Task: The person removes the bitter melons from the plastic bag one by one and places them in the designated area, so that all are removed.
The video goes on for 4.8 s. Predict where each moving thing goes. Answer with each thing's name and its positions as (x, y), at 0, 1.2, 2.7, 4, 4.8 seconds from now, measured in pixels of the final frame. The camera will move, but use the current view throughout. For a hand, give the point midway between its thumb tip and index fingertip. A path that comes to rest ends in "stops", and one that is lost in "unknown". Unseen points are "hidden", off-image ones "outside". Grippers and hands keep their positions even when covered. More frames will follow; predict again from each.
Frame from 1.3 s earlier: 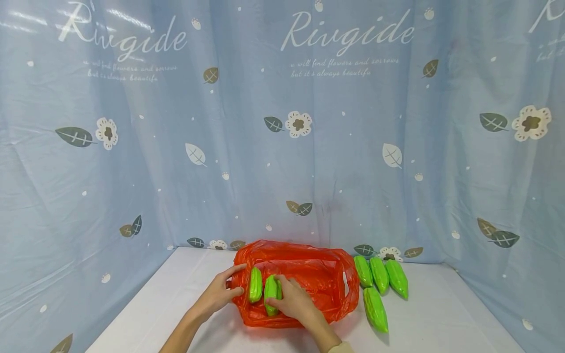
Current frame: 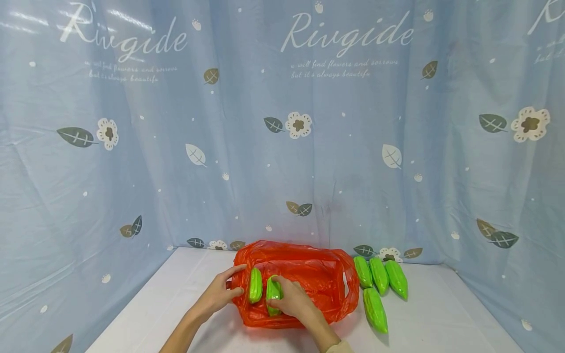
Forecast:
green bitter melon: (274, 296) (277, 294) (299, 284) (325, 290) (350, 290)
right hand: (267, 294) (270, 294) (292, 281) (319, 287) (345, 288)

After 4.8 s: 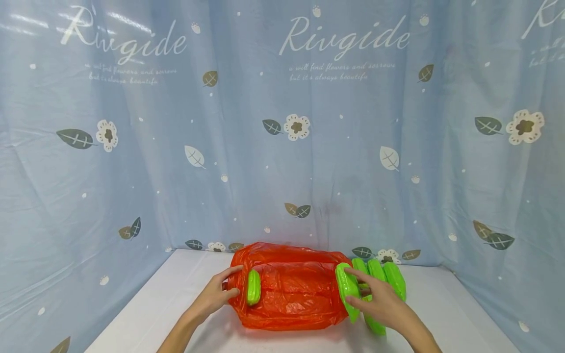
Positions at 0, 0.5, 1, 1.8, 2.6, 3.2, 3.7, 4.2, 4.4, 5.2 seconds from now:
green bitter melon: (348, 291) (367, 292) (378, 294) (392, 299) (394, 311) stops
right hand: (343, 289) (363, 291) (375, 289) (389, 290) (388, 302) (386, 306) stops

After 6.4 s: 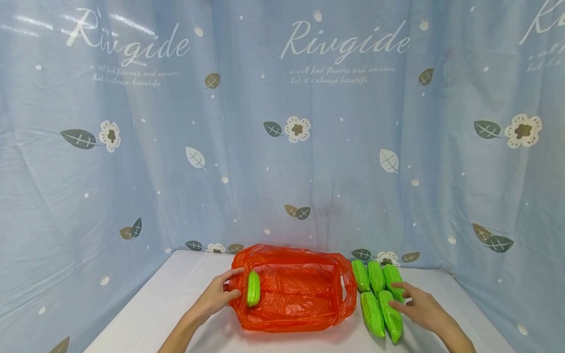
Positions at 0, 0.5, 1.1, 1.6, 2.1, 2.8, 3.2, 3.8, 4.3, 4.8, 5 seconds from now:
right hand: (389, 298) (383, 294) (368, 297) (355, 296) (341, 286) (323, 273) (310, 267) (290, 278) (280, 287) (272, 294) (272, 295)

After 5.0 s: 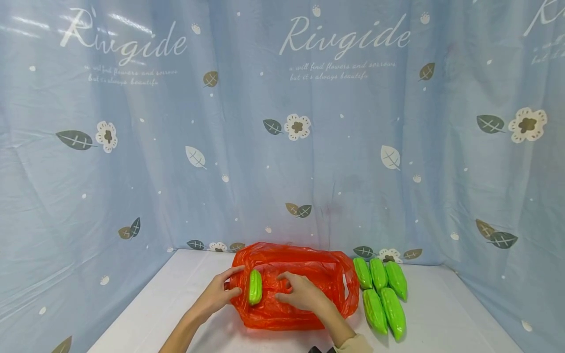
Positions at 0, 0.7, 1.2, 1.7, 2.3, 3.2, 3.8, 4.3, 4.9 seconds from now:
right hand: (273, 294) (269, 291) (264, 290) (256, 284) (251, 287) (249, 288) (251, 285) (253, 285) (259, 283)

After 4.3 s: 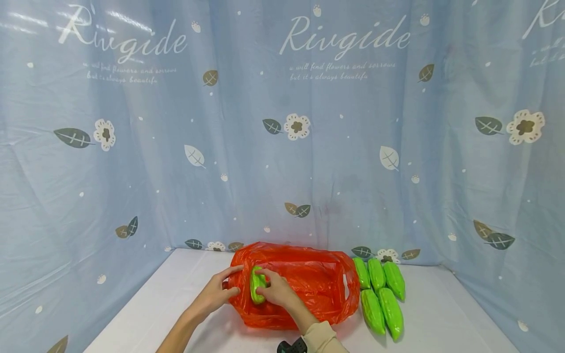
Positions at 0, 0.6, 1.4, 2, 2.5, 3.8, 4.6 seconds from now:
green bitter melon: (258, 284) (263, 282) (273, 282) (284, 280) (294, 278) (333, 275) (365, 279)
right hand: (252, 285) (257, 283) (268, 283) (279, 281) (290, 279) (331, 277) (365, 281)

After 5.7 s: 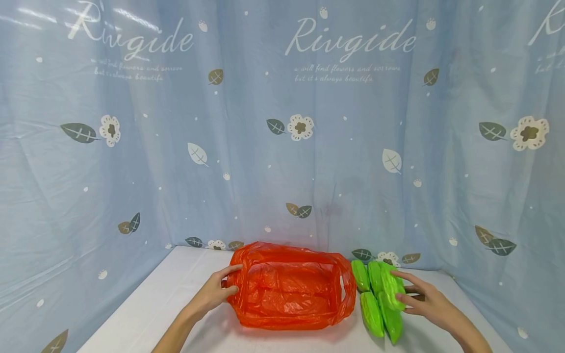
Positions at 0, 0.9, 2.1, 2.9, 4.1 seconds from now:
green bitter melon: (393, 287) (410, 300) (414, 317) stops
right hand: (396, 287) (410, 296) (414, 314) stops

